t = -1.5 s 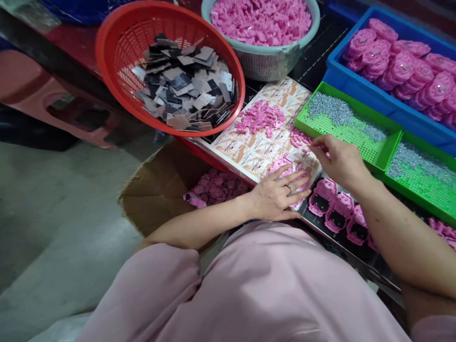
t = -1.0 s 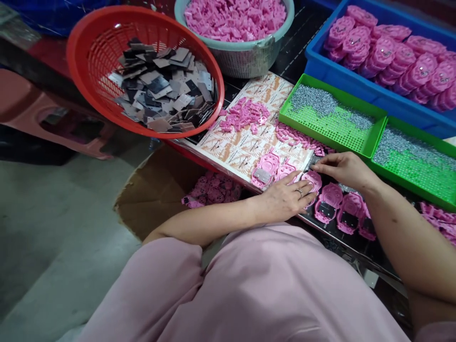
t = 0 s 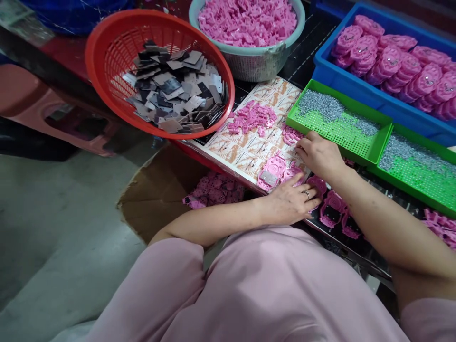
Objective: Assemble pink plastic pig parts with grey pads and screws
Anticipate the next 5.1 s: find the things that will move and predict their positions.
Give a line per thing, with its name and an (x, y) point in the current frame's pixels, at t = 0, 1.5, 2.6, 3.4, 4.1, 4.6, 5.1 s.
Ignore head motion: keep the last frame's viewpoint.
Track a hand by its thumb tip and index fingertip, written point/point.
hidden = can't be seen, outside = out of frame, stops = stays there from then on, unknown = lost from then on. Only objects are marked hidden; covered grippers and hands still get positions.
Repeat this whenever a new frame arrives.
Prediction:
left hand: (313, 213)/(321, 200) (328, 224)/(338, 212) (346, 234)/(357, 220) (347, 235)/(359, 221) (351, 235)/(362, 221) (370, 238)/(378, 228) (367, 235)/(377, 229)
right hand: (297, 147)/(297, 147) (325, 157)/(324, 157) (353, 189)/(352, 192) (346, 193)/(356, 187) (343, 158)/(335, 158) (379, 197)/(374, 199) (371, 193)/(370, 200)

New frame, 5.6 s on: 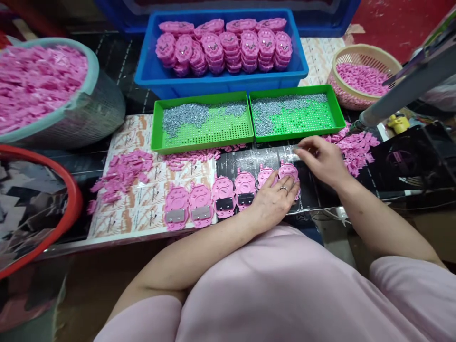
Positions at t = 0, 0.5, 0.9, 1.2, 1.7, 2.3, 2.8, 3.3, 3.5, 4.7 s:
small pink plastic piece: hidden (330, 173) (316, 171) (314, 172) (284, 166) stops
small pink plastic piece: hidden hidden hidden hidden hidden hidden (318, 168) (318, 173) (305, 165) (266, 172)
left hand: (295, 198)/(298, 184) (295, 199)/(298, 185) (296, 199)/(298, 184) (292, 196)/(299, 184) (296, 197)/(299, 184) (296, 198)/(299, 184) (295, 201)/(297, 185) (263, 201)/(267, 191) (270, 208)/(273, 192) (268, 203)/(274, 192)
right hand: (297, 150)/(299, 148) (332, 176)/(335, 171) (321, 179)/(314, 176) (320, 177)/(319, 171) (288, 170)/(286, 168) (301, 168)/(296, 160) (319, 171)/(321, 166) (323, 175)/(316, 171) (305, 172)/(302, 165) (316, 152)/(312, 149)

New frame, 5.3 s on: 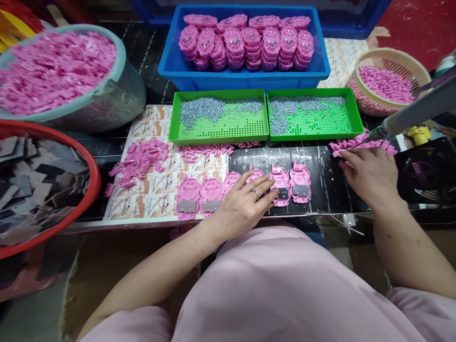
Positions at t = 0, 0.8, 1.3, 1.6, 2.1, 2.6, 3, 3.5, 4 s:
small pink plastic piece: hidden (321, 165) (306, 160) (255, 175) (256, 176) (245, 181) hidden hidden hidden
left hand: (273, 201)/(279, 192) (255, 197)/(262, 189) (259, 210)/(260, 194) (259, 209)/(261, 194) (260, 208)/(264, 195) (155, 191)/(132, 175) (167, 177)/(154, 159) (159, 181)/(160, 161) (169, 188)/(173, 181)
right hand: (343, 161)/(342, 151) (329, 160)/(324, 153) (308, 165)/(307, 158) (259, 175)/(256, 175) (262, 183)/(263, 180) (243, 171)/(243, 165) (163, 175)/(169, 165) (184, 166)/(183, 167) (190, 167)/(189, 163)

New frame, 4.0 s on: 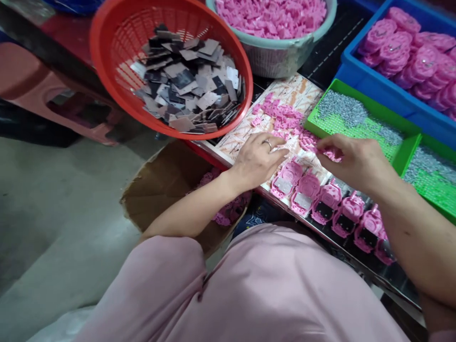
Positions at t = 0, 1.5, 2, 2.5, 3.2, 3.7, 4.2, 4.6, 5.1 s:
small pink plastic piece: hidden hidden (323, 162) (325, 177) (310, 177) (309, 179) (310, 175) (310, 175) hidden
small pink plastic piece: hidden hidden hidden hidden hidden hidden hidden (276, 153) (310, 176)
left hand: (286, 158)/(288, 153) (287, 129)/(283, 129) (332, 156)/(326, 156) (320, 173)/(322, 165) (303, 209)/(307, 201) (303, 209)/(306, 202) (266, 150)/(261, 142) (276, 160)/(282, 146) (320, 186)/(304, 172)
right hand: (318, 154)/(316, 149) (348, 193)/(349, 187) (336, 181)/(342, 165) (331, 186)/(327, 181) (314, 184)/(314, 181) (310, 187)/(314, 180) (313, 184)/(313, 181) (314, 183)/(314, 181) (310, 194)/(316, 181)

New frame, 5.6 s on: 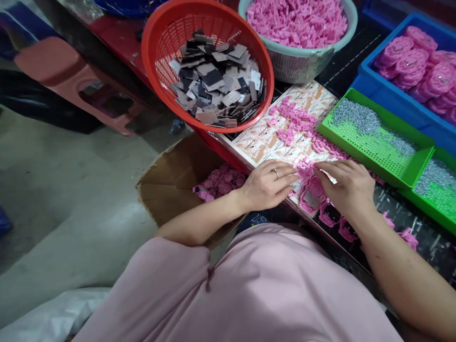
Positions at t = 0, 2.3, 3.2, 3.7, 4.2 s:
grey electric screwdriver: hidden outside outside (453, 96) (406, 121)
left hand: (293, 186)/(299, 180) (306, 176)/(311, 160) (307, 177)/(312, 163) (309, 178)/(314, 163) (310, 179)/(314, 164)
right hand: (317, 169)/(315, 166) outside (422, 74)/(425, 75) unknown

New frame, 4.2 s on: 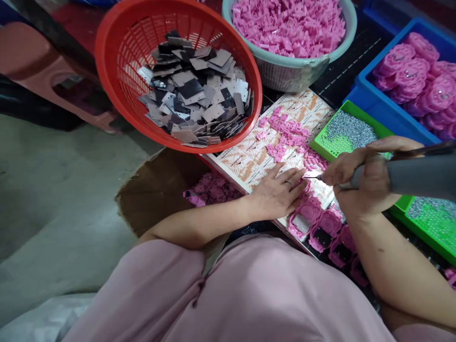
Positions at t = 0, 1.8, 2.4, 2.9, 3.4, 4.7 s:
grey electric screwdriver: (410, 176) outside outside outside hidden outside
left hand: (302, 200)/(307, 183) (309, 202)/(311, 185) (310, 203)/(312, 185) (308, 197)/(313, 183) (319, 231)/(324, 206) (332, 217)/(335, 192)
right hand: (366, 155)/(361, 159) (442, 173)/(407, 178) (422, 174)/(444, 146) (436, 176)/(432, 167) unknown

